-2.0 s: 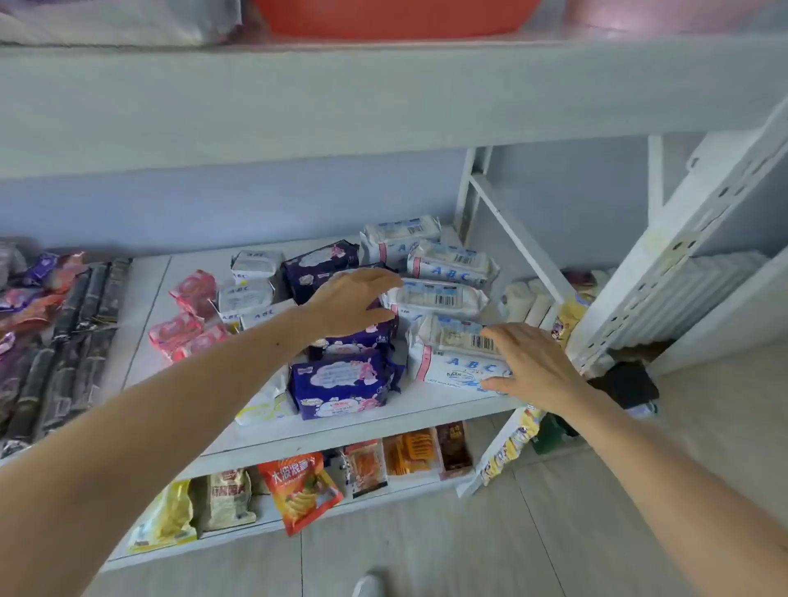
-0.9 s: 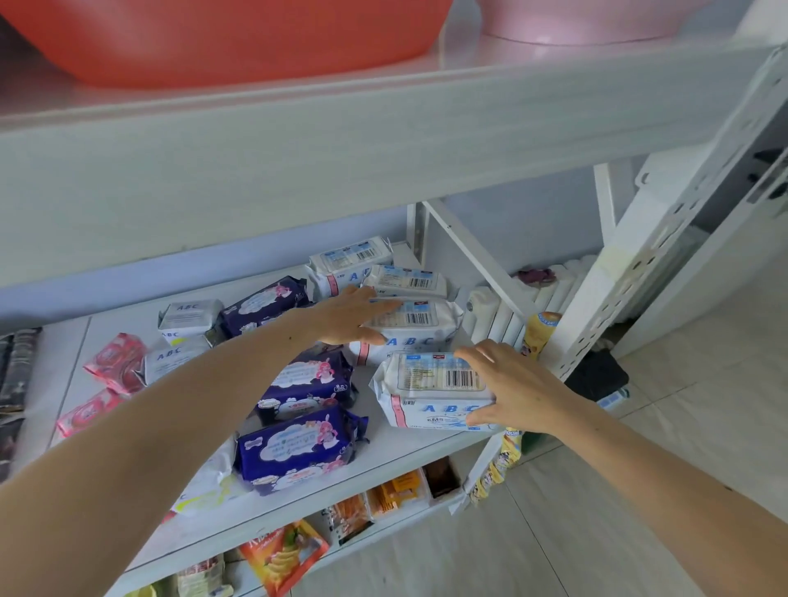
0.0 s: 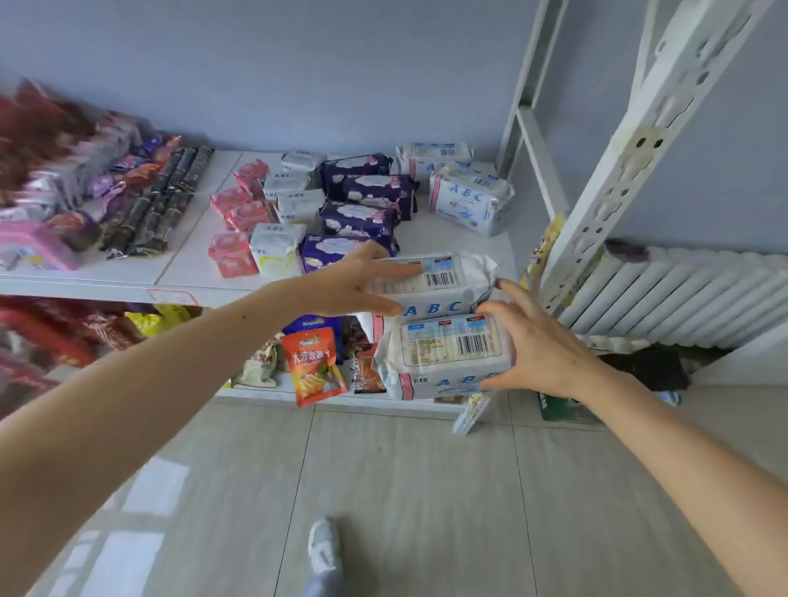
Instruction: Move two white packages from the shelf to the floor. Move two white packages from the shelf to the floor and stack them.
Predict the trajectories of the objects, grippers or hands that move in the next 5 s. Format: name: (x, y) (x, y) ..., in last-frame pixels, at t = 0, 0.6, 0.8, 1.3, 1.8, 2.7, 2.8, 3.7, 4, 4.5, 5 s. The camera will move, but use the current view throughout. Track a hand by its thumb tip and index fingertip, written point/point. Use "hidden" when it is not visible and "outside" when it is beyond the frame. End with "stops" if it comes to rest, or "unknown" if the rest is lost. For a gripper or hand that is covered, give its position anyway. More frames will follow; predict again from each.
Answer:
white and blue ABC package: (446, 356) (403, 452) (405, 468) (409, 472) (413, 460) (414, 450) stops
white and blue ABC package: (428, 288) (396, 402) (399, 428) (407, 444) (413, 434) (416, 425) stops
left hand: (402, 307)/(422, 267) (377, 419)/(395, 389) (386, 440)/(398, 414) (396, 455)/(404, 435) (405, 442)/(408, 420) (399, 462)/(405, 426) (400, 464)/(402, 427) (412, 382)/(422, 364) (401, 328)/(414, 309) (402, 210)/(414, 194) (410, 172)/(417, 156)
right hand: (478, 386)/(475, 307) (423, 476)/(423, 424) (423, 489)/(423, 445) (422, 486)/(421, 454) (424, 476)/(426, 442) (420, 468)/(426, 431) (422, 470)/(429, 434) (465, 392)/(460, 383) (460, 341)/(455, 326) (476, 233)/(479, 210) (469, 219)/(491, 178)

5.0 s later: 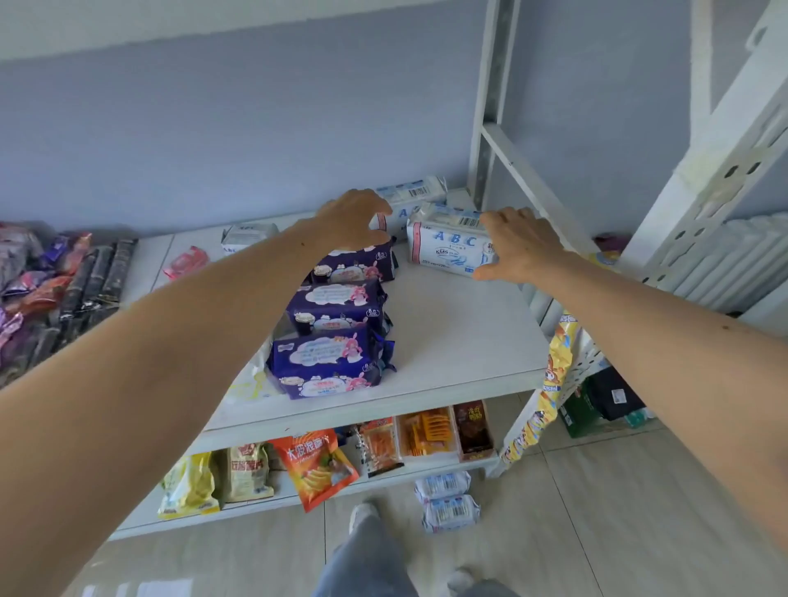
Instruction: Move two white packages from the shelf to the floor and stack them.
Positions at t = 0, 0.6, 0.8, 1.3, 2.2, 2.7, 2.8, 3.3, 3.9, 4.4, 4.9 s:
white and blue ABC package: (451, 240) (453, 242) (452, 243) (457, 253) (430, 207) (375, 333) (360, 384) (407, 553) outside outside (466, 593)
white and blue ABC package: (409, 201) (407, 204) (409, 205) (409, 206) (393, 124) (347, 241) (336, 291) (380, 476) (459, 547) (460, 559) (459, 552)
left hand: (386, 234)/(389, 211) (387, 215)/(386, 185) (391, 218)/(392, 186) (399, 217)/(393, 199) (365, 139)/(374, 95) (304, 271)/(321, 216) (286, 323)/(304, 264) (348, 510)/(364, 451) (441, 566)/(440, 521) (447, 575)/(445, 543) (446, 565)/(445, 540)
right hand: (473, 277)/(486, 221) (468, 266)/(469, 214) (472, 263)/(468, 220) (472, 274)/(483, 232) (465, 226)/(462, 149) (417, 364)/(399, 269) (401, 423)/(385, 321) (451, 596)/(431, 495) outside/(488, 569) outside/(480, 576) outside/(478, 568)

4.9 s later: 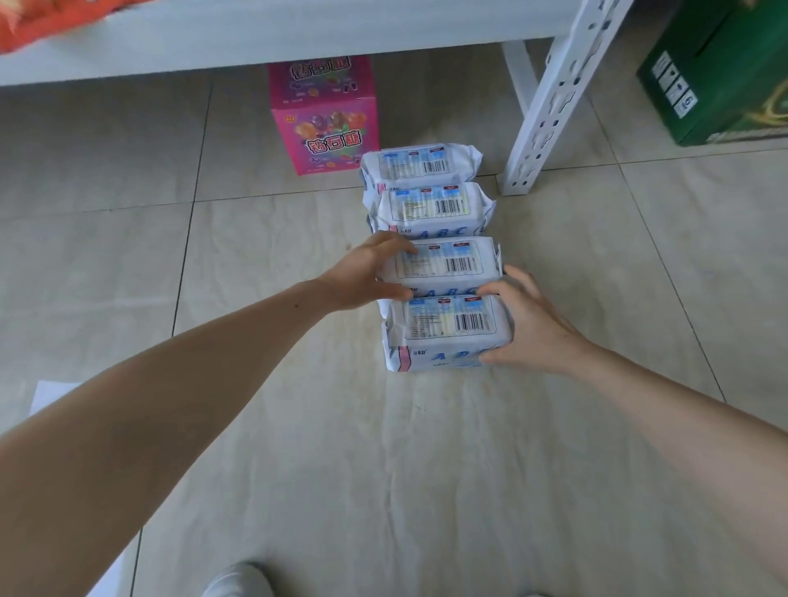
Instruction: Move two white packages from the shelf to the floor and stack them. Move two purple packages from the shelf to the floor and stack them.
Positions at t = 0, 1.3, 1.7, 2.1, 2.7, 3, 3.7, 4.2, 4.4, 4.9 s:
left hand: (409, 290)/(413, 251) (387, 269)/(383, 232) unknown
right hand: (481, 360)/(477, 294) (528, 326)/(536, 255) unknown

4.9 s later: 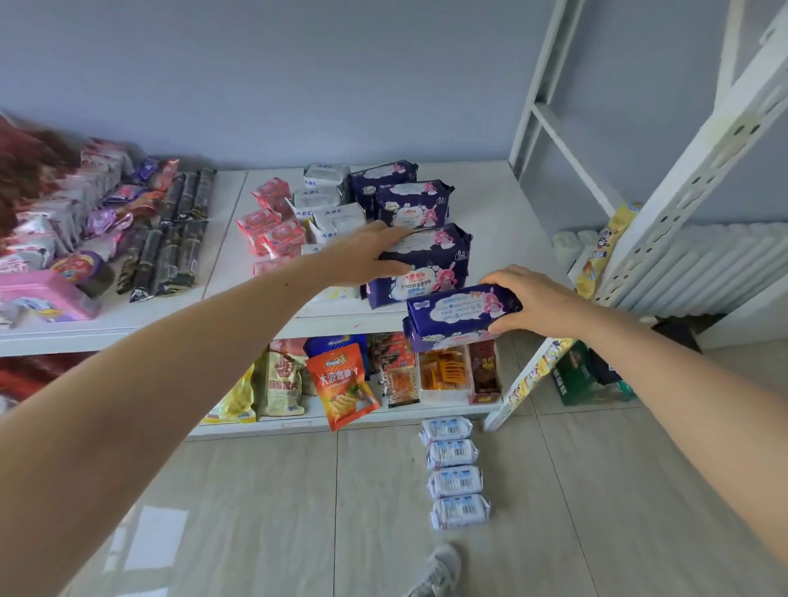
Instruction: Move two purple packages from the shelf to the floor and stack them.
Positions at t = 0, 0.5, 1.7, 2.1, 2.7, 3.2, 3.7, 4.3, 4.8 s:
purple package: (458, 316) (384, 439) (385, 475) (389, 466) (388, 468) (394, 465) stops
purple package: (419, 263) (354, 386) (378, 453) (386, 445) (387, 445) (397, 442) stops
left hand: (409, 265)/(408, 229) (340, 398)/(349, 352) (370, 463)/(374, 444) (380, 453)/(383, 436) (380, 475)/(381, 443) (386, 466)/(391, 438) (378, 469)/(380, 457) (399, 404)/(404, 391) (369, 290)/(375, 276)
right hand: (484, 329)/(477, 286) (409, 455)/(408, 400) (397, 483)/(394, 462) (399, 475)/(402, 452) (399, 473)/(398, 443) (405, 473)/(408, 442) (419, 478)/(418, 449) (452, 421)/(443, 400) (450, 311)/(439, 296)

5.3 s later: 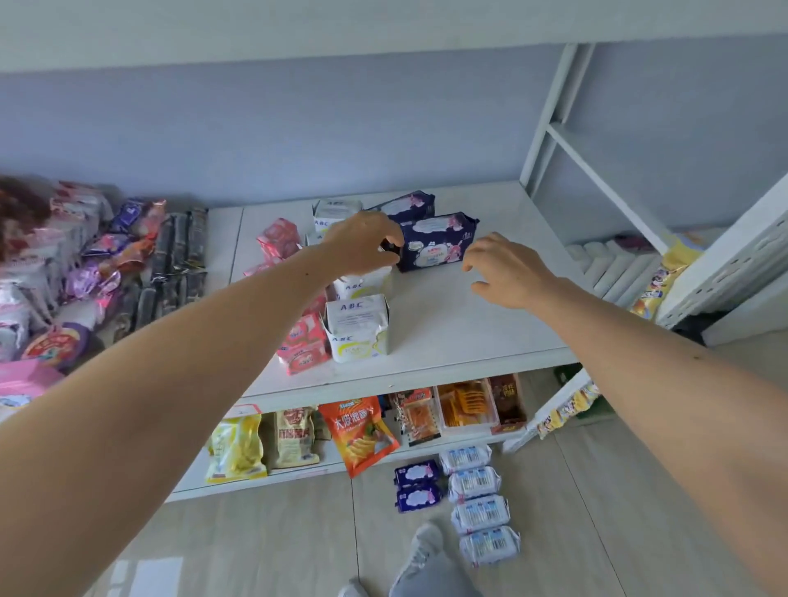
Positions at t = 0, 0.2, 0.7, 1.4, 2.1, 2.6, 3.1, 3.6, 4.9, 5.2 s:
dark purple package: (436, 241) (436, 241) (429, 243) (465, 262) (487, 255) (488, 385) (470, 510) (435, 546) (421, 559) (420, 560)
dark purple package: (404, 208) (404, 208) (404, 208) (405, 219) (449, 213) (444, 334) (436, 466) (412, 515) (408, 539) (408, 538)
left hand: (395, 254)/(400, 244) (394, 234)/(399, 224) (373, 223)/(379, 200) (393, 228)/(398, 197) (427, 224)/(442, 190) (411, 351)/(436, 306) (411, 487)/(421, 441) (392, 532)/(400, 503) (396, 548)/(390, 518) (403, 553)/(392, 530)
right hand: (478, 280)/(467, 266) (475, 258)/(466, 230) (456, 250)/(447, 215) (492, 271)/(476, 239) (512, 269)/(502, 229) (523, 407)/(517, 323) (511, 515)/(473, 442) (465, 540)/(439, 495) (438, 575)/(423, 526) (426, 571)/(413, 530)

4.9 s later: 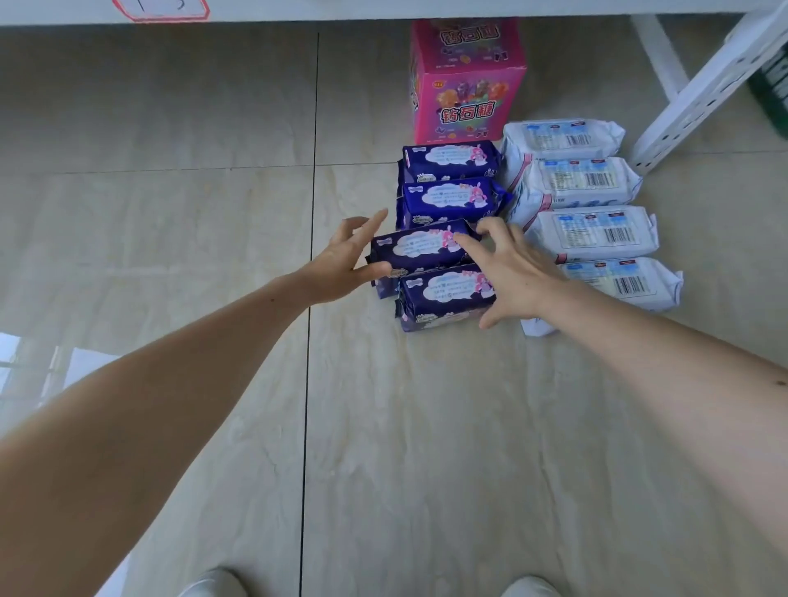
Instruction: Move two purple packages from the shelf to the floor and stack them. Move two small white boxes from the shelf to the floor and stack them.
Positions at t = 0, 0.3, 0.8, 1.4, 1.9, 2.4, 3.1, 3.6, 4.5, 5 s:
dark purple package: (446, 297) (443, 297) (460, 299) (479, 283) stops
dark purple package: (422, 249) (421, 250) (453, 247) (462, 240) stops
left hand: (392, 262)/(385, 210) (407, 275)/(386, 243) (441, 279)/(413, 227) (418, 237)/(401, 207) unknown
right hand: (479, 329)/(459, 233) (453, 318)/(435, 238) (470, 323)/(469, 245) (519, 268)/(514, 212) unknown

